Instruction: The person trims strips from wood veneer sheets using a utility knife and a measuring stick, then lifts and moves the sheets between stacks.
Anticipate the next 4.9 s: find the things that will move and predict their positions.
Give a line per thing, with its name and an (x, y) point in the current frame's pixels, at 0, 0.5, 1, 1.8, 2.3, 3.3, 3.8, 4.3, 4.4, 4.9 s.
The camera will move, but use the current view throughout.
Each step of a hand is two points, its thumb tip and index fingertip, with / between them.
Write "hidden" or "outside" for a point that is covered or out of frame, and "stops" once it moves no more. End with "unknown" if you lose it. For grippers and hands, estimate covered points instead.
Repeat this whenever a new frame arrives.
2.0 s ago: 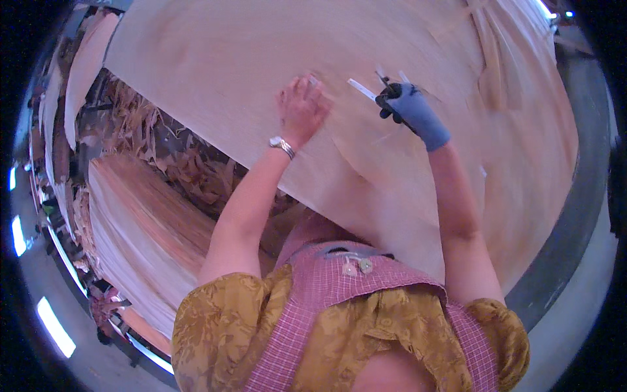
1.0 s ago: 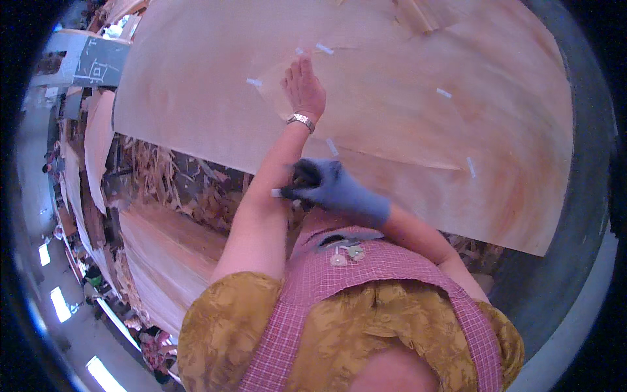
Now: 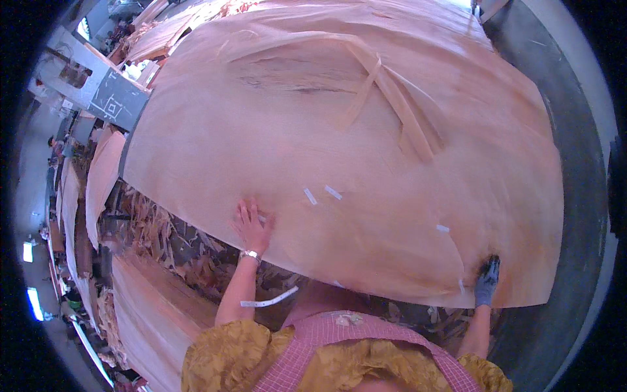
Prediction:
utility knife: (487, 263) (482, 257) (428, 189) (476, 102) (405, 124) (423, 175) (458, 189) (411, 261) (410, 272) (389, 176)
white tape strip: (269, 301) (263, 284) (268, 303) (302, 175) (285, 189) (253, 221) (235, 230) (179, 326) (162, 318) (180, 220)
large patched veneer sheet: (343, 157) (337, 179) (329, 182) stops
thin veneer offcut: (372, 69) (372, 69) (346, 80) (362, 84) (346, 82) (317, 101) (328, 128) (275, 239) (261, 256) (259, 179)
left hand: (272, 217)/(252, 199) (276, 200)/(257, 182) (280, 205)/(263, 190) (324, 75)/(324, 79) (321, 85)/(318, 96) (265, 115)/(267, 119) (253, 131)/(257, 137) (119, 221)/(126, 220) (95, 216)/(101, 216) (180, 130)/(182, 137)
right hand: (487, 267)/(495, 257) (483, 254)/(491, 247) (425, 190)/(434, 177) (475, 111)/(475, 102) (410, 127)/(414, 126) (428, 178)/(431, 167) (457, 192)/(462, 186) (410, 266)/(412, 257) (409, 281)/(410, 269) (386, 178)/(395, 179)

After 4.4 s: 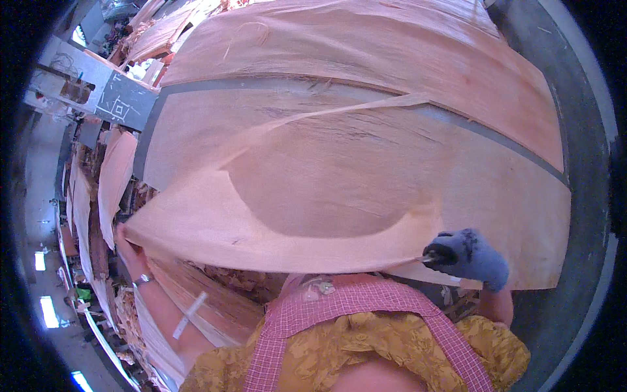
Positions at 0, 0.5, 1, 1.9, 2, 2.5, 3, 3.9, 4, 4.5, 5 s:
utility knife: (434, 258) (410, 166) (394, 119) (269, 195) (255, 200) (267, 191) (268, 190) (229, 151) (244, 148) (226, 166) (266, 206)
white tape strip: (190, 315) (200, 216) (210, 198) (193, 217) (199, 213) (208, 189) (220, 183) (235, 168) (244, 165) (230, 147) (240, 265)
thin veneer offcut: (299, 250) (283, 172) (285, 153) (250, 173) (246, 174) (261, 175) (263, 171) (250, 183) (252, 184) (261, 175) (271, 178)
left hand: (118, 225)/(124, 223) (196, 128)/(198, 135) (216, 113)/(217, 118) (207, 107)/(218, 109) (211, 101)/(222, 102) (175, 75)/(186, 73) (118, 58)/(128, 51) (220, 182)/(209, 170) (222, 181)/(210, 168) (210, 167)/(196, 161) (202, 143)/(203, 144)
right hand: (433, 265)/(435, 255) (408, 168)/(416, 169) (391, 124)/(388, 113) (272, 196)/(265, 175) (259, 201)/(250, 181) (274, 186)/(260, 176) (275, 184)/(262, 175) (219, 158)/(223, 161) (234, 152)/(235, 156) (223, 165)/(212, 156) (258, 224)/(255, 196)

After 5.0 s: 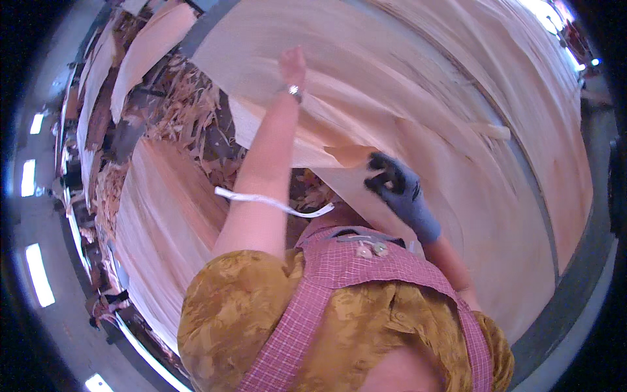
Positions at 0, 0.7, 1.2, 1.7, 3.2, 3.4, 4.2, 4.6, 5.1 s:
utility knife: (386, 176) (417, 160) (357, 156) (442, 106) (363, 131) (395, 168) (491, 195) (501, 197) (522, 185)
white tape strip: (274, 203) (249, 252) (238, 251) (216, 222) (199, 169) (201, 170) (202, 163) (245, 151) (250, 148)
thin veneer offcut: (358, 127) (354, 127) (336, 120) (358, 97) (369, 101) (375, 105) (406, 128) (424, 127) (436, 127)
left hand: (305, 49)/(299, 50) (260, 137)/(265, 148) (244, 104)/(251, 101) (237, 44)/(235, 40) (250, 40)/(252, 43) (246, 40)/(248, 44) (294, 45)/(282, 28) (363, 65)/(354, 42) (365, 59)/(352, 37)
right hand: (366, 191)/(376, 157) (415, 163)/(421, 154) (354, 162)/(356, 151) (441, 106)/(443, 103) (361, 133)/(367, 125) (391, 173)/(400, 162) (489, 195)/(498, 189) (500, 197)/(513, 192) (521, 184)/(525, 184)

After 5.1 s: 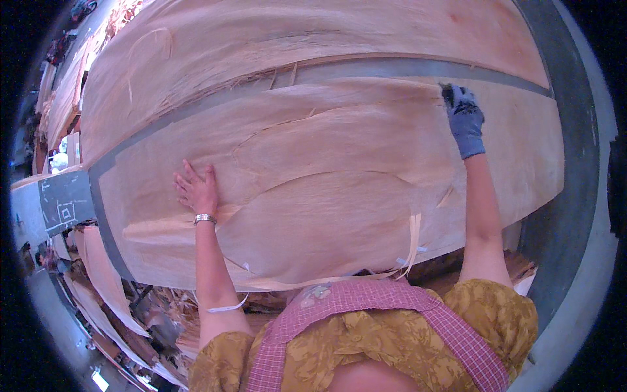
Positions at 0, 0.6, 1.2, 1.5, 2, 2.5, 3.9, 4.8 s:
utility knife: (447, 94) (412, 94) (375, 97) (245, 112) (196, 120) (219, 136) (432, 70) (416, 205)
white tape strip: (232, 308) (259, 282) (249, 270) (250, 267) (261, 266) (258, 274) (333, 283) (321, 268)
thin veneer offcut: (318, 147) (272, 160) (253, 169) (235, 178) (235, 178) (235, 178) (235, 178) (361, 189)
left hand: (210, 168)/(184, 162) (243, 134)/(218, 119) (210, 130)/(186, 123) (198, 134)/(179, 126) (196, 134)/(183, 122) (209, 131)/(206, 116) (327, 115)/(321, 95) (332, 112)/(320, 94)
right hand: (446, 95)/(449, 89) (415, 98)/(413, 82) (368, 91)/(370, 73) (239, 113)/(243, 104) (203, 124)/(204, 114) (224, 146)/(223, 133) (436, 74)/(434, 71) (412, 214)/(408, 200)

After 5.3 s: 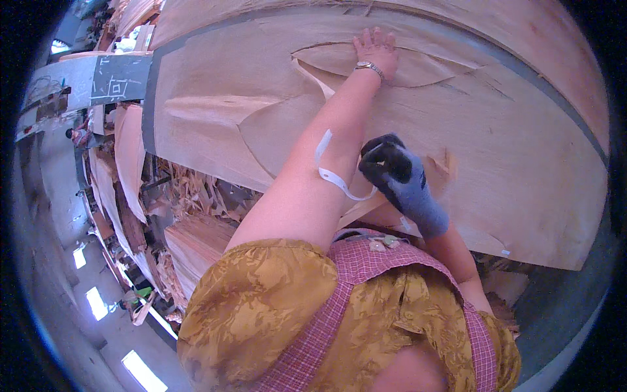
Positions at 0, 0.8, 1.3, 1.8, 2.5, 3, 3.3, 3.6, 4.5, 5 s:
utility knife: (384, 157) (410, 115) (537, 134) (490, 60) (511, 98) (431, 106) (387, 90) (357, 60) (365, 56) (351, 42)
white tape strip: (335, 180) (354, 178) (478, 160) (493, 104) (493, 94) (410, 105) (368, 93) (339, 65) (346, 56) (334, 47)
thin veneer offcut: (309, 108) (309, 108) (309, 108) (309, 108) (309, 108) (244, 85) (231, 90) (217, 95) (259, 81) (261, 85)
left hand: (395, 52)/(391, 33) (395, 53)/(391, 34) (414, 53)/(405, 28) (474, 88)/(472, 62) (482, 89)/(489, 72) (316, 85)/(324, 66) (290, 85)/(286, 86) (282, 102)/(279, 93) (309, 56)/(302, 61) (313, 54)/(318, 36)
right hand: (363, 171)/(366, 159) (363, 169)/(358, 162) (515, 132)/(511, 131) (484, 68)/(493, 68) (499, 105)/(495, 99) (411, 114)/(412, 113) (370, 102)/(372, 100) (343, 72)/(345, 72) (352, 64)/(351, 65) (341, 51)/(339, 51)

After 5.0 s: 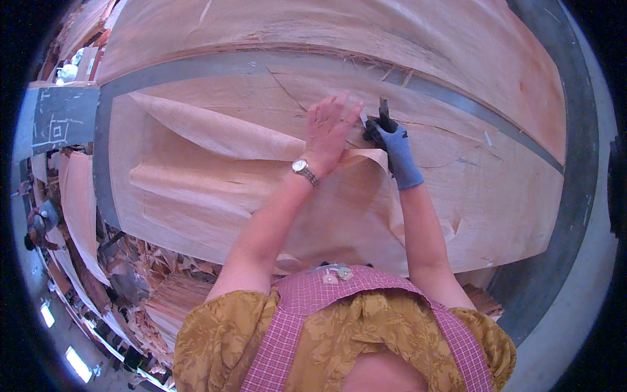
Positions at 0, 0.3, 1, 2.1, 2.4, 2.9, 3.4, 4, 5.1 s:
utility knife: (384, 114) (384, 115) (389, 96) (322, 85) (403, 98) (490, 214) (464, 188) (411, 165) (422, 166)
white tape strip: (363, 117) (363, 124) (381, 106) (306, 93) (379, 96) (415, 139) (442, 178) (389, 162) hidden
thin veneer offcut: (284, 157) (284, 157) (284, 157) (284, 157) (284, 157) (271, 216) (271, 215) (260, 207) (299, 233)
left hand: (346, 127)/(358, 108) (349, 129)/(363, 115) (355, 138)/(368, 123) (305, 114)/(300, 90) (331, 130)/(323, 99) (330, 251)/(318, 247) (384, 249)/(391, 240) (379, 160)/(391, 150) (399, 172)/(403, 157)
right hand: (373, 123)/(368, 122) (370, 124)/(367, 124) (386, 107)/(392, 103) (321, 104)/(328, 103) (382, 109)/(377, 106) (484, 212)/(481, 204) (445, 191)/(440, 184) (395, 168)/(391, 171) (419, 179)/(428, 165)

